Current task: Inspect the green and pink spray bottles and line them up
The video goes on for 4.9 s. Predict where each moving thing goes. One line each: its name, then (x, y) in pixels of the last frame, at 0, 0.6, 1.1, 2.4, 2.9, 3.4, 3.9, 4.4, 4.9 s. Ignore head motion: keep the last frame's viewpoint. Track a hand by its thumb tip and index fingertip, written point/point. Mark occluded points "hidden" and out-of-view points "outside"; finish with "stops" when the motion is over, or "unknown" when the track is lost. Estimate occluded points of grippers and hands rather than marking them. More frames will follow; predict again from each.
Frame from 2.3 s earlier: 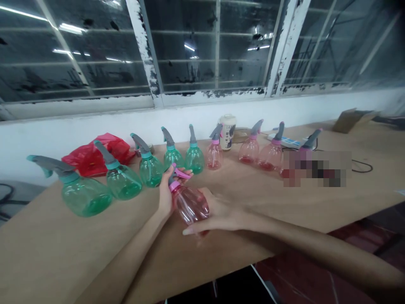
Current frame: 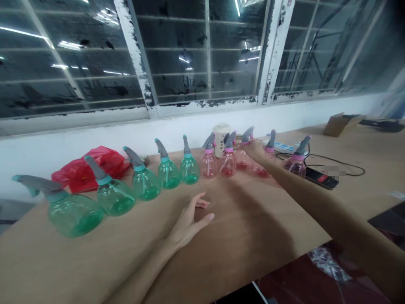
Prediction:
pink spray bottle: (244, 154) (260, 140) (223, 209) (213, 224) (204, 242) (201, 237) (191, 230) stops
left hand: (211, 215)/(206, 195) (208, 211)/(206, 196) (222, 225)/(211, 196) (205, 182)/(209, 178) (202, 195)/(208, 199) (200, 191)/(211, 199) (195, 189)/(203, 195) (194, 188)/(205, 196) (191, 187)/(203, 194)
right hand: (242, 145)/(245, 146) (255, 131)/(259, 132) (215, 200)/(227, 205) (224, 203)/(222, 194) (216, 191)/(216, 193) (217, 195)/(216, 190) stops

